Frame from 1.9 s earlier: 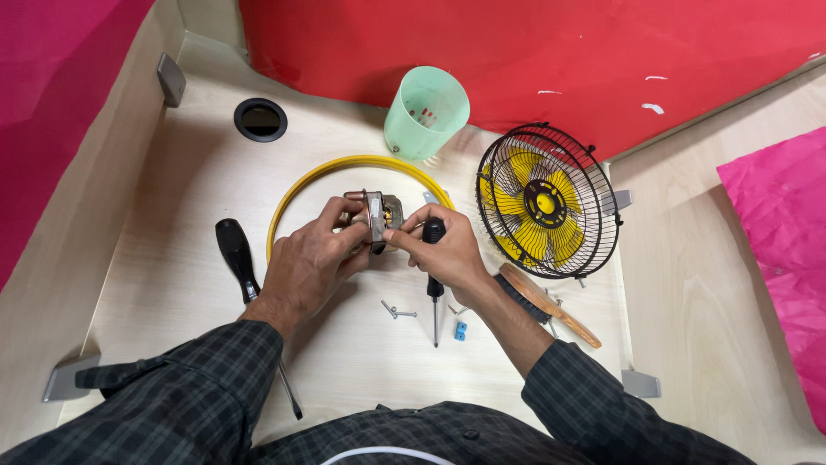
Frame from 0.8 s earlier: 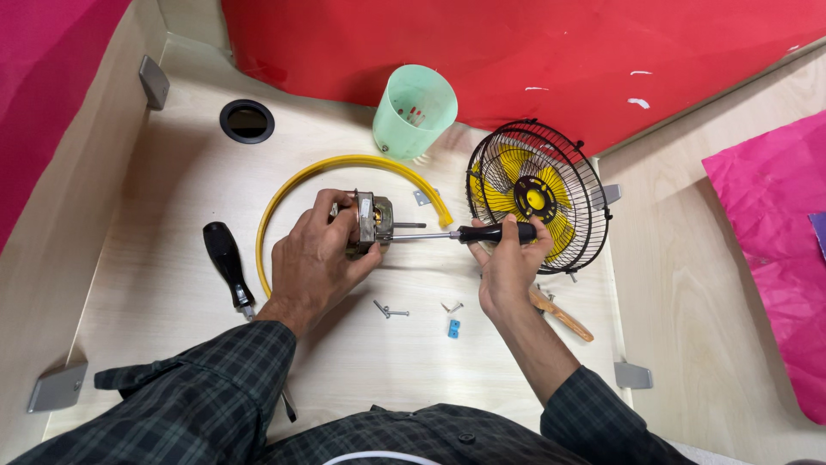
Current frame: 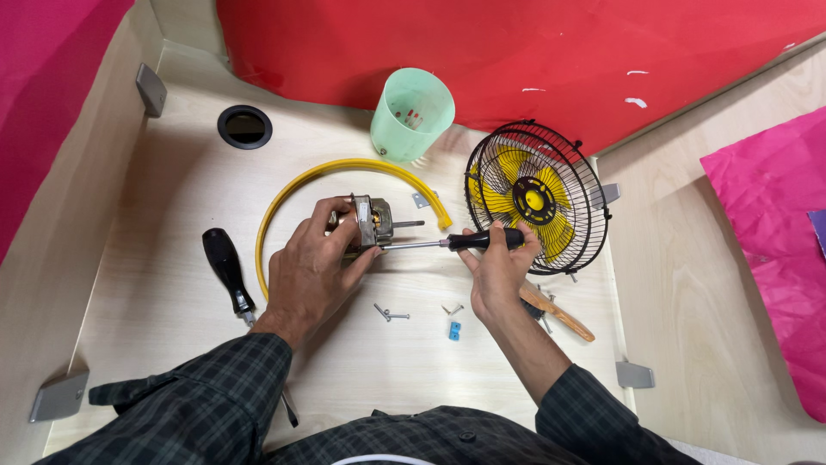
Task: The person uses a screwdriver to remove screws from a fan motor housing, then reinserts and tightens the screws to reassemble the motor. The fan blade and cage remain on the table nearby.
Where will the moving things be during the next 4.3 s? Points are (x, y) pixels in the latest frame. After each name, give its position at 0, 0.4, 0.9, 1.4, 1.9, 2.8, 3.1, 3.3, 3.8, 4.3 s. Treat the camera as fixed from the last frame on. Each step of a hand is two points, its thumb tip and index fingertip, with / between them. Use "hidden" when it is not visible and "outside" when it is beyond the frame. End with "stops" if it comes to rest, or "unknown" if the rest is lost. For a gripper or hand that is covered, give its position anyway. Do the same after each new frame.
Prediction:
left hand: (377, 257)/(358, 233) (376, 257)/(359, 229) (376, 258)/(359, 231) (374, 259)/(359, 235) (362, 261)/(355, 240) (365, 261)/(358, 238) (365, 261)/(356, 238) (364, 260)/(355, 241) (351, 259)/(351, 238) (350, 260)/(351, 247)

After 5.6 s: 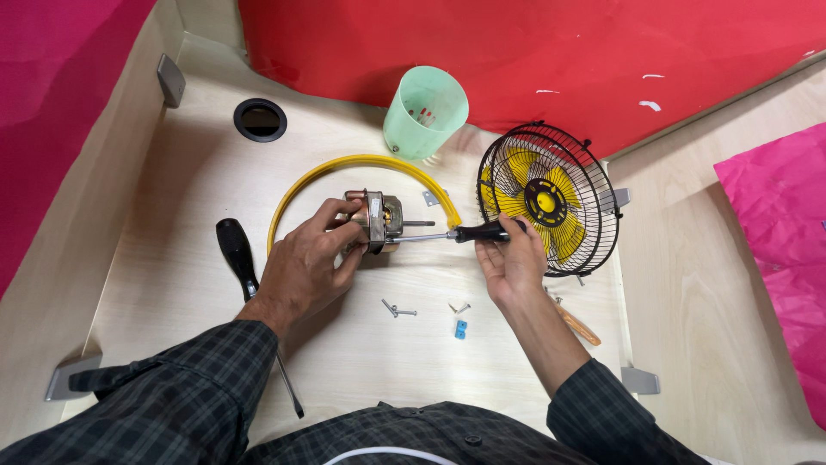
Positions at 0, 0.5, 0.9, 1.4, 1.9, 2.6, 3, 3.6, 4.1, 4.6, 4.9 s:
small black-handled Phillips screwdriver: (462, 234) (462, 238) (470, 240) (451, 278) (436, 276) (437, 275) (448, 275) (468, 235) stops
left hand: (359, 254)/(357, 245) (361, 252)/(357, 232) (364, 252)/(362, 240) (361, 254)/(360, 235) (364, 253)/(360, 240) (366, 256)/(363, 244) (371, 260)/(361, 237) (384, 253)/(362, 231) (382, 255)/(360, 233) (384, 253)/(362, 226) (383, 253)/(361, 226)
right hand: (505, 222)/(514, 221) (506, 227)/(512, 222) (525, 224)/(521, 223) (404, 242)/(417, 233) (383, 244)/(404, 242) (386, 245)/(403, 235) (413, 222)/(436, 233) (508, 216)/(527, 214) (505, 220)/(510, 224) (502, 226)/(507, 232) (503, 223)/(505, 229)

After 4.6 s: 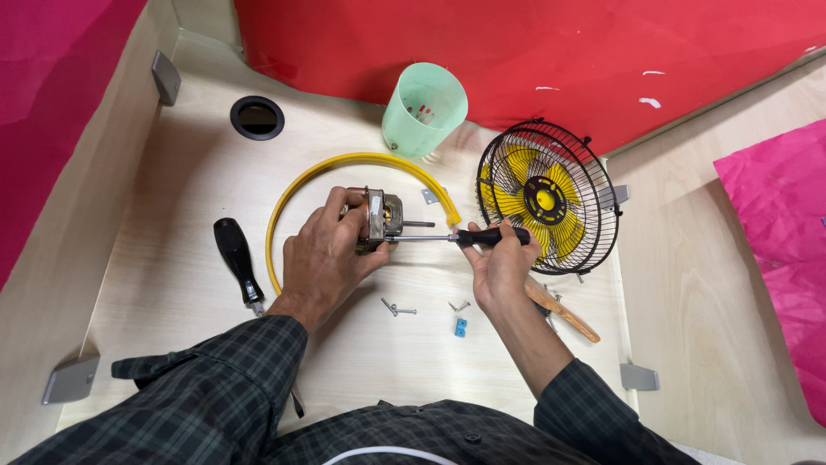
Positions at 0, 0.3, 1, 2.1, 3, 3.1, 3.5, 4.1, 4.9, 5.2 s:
right hand: (505, 224)/(509, 230) (506, 221)/(508, 227) (511, 218)/(507, 219) (511, 225)/(516, 224) (511, 226)/(518, 217) (508, 221)/(518, 221) (515, 229)/(518, 221) (523, 224)/(520, 223) (516, 216)/(520, 211) (530, 222)/(526, 214)

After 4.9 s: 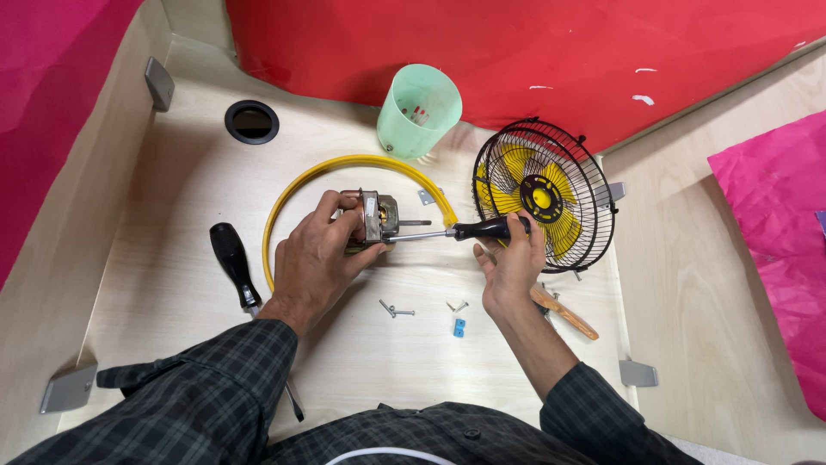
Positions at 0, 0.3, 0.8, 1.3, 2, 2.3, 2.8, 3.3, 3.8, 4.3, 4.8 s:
small black-handled Phillips screwdriver: (461, 231) (462, 231) (461, 230) (458, 231) (456, 229) (458, 230) (470, 234) (464, 286) (457, 291) (450, 295) (470, 309)
left hand: (381, 253)/(360, 228) (382, 253)/(361, 228) (381, 253)/(360, 227) (382, 252)/(361, 223) (377, 252)/(356, 226) (379, 252)/(357, 233) (387, 250)/(357, 201) (378, 231)/(363, 194) (351, 220)/(345, 214) (350, 238)/(343, 222) (327, 234)/(321, 236)
right hand: (512, 216)/(516, 211) (525, 222)/(521, 213) (507, 220)/(516, 215) (503, 221)/(513, 214) (507, 223)/(513, 211) (506, 220)/(515, 212) (528, 221)/(535, 207) (441, 228)/(455, 213) (421, 238)/(425, 221) (411, 242)/(406, 226) (419, 312)/(415, 270)

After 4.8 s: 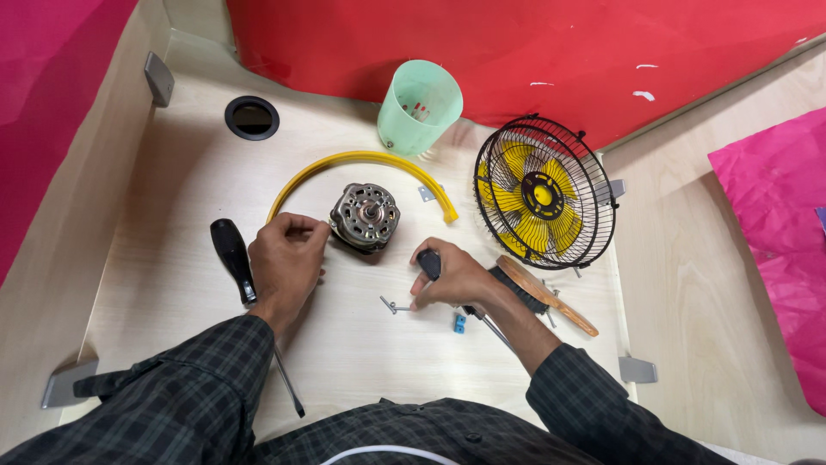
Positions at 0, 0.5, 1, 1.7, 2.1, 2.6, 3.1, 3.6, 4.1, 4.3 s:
small black-handled Phillips screwdriver: (467, 305) (461, 307) (490, 304) (470, 318) (459, 323) (457, 317) (446, 310) (416, 296) (420, 287) (419, 289)
silver bolt: (403, 309) (406, 304) (434, 265) (413, 284) (399, 297) (397, 289) (384, 279) (380, 274) stops
silver bolt: (386, 302) (385, 311) (383, 299) (379, 269) (371, 266) (376, 267) hidden hidden hidden hidden
left hand: (324, 230)/(318, 232) (378, 308)/(377, 284) (369, 297)/(369, 295) (385, 306)/(386, 302) (368, 293)/(362, 289) (367, 289)/(361, 271) (382, 289)/(378, 283) (375, 281)/(367, 278) (369, 283)/(363, 275) (373, 277)/(368, 261)
right hand: (416, 308)/(412, 266) (417, 313)/(417, 285) (447, 270)/(447, 254) (420, 294)/(420, 271) (416, 299)/(412, 279) (411, 287)/(414, 270) (396, 278)/(405, 259) (401, 270)/(417, 233) stops

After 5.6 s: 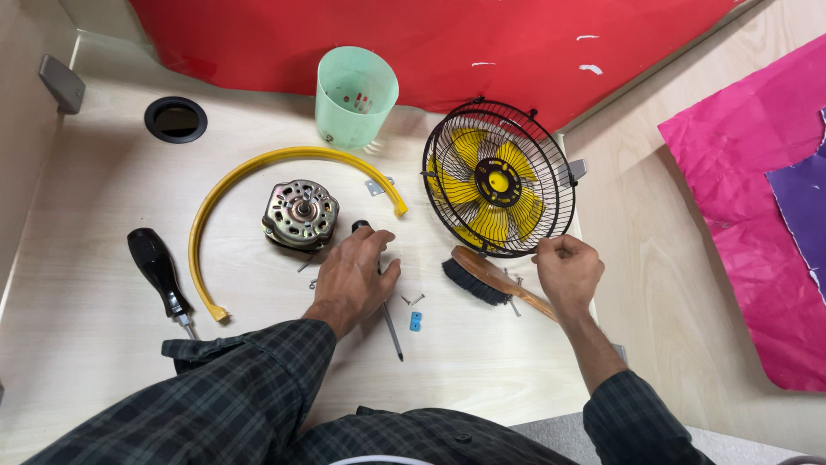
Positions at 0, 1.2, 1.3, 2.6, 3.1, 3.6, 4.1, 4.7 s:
silver bolt: hidden (546, 255) (545, 256) (342, 272) (321, 277) (318, 279) (318, 275) (318, 240)
left hand: (394, 264)/(387, 238) (423, 258)/(420, 237) (422, 259)/(419, 238) (332, 283)/(337, 269) (315, 288)/(319, 276) (300, 275)/(293, 268) (304, 275)/(291, 278) (291, 263)/(256, 222)
right hand: (544, 242)/(540, 250) (537, 257)/(545, 257) (534, 259)/(541, 261) (357, 278)/(358, 261) (345, 295)/(345, 278) (353, 272)/(353, 261) (329, 277)/(331, 270) (332, 248)/(332, 239)

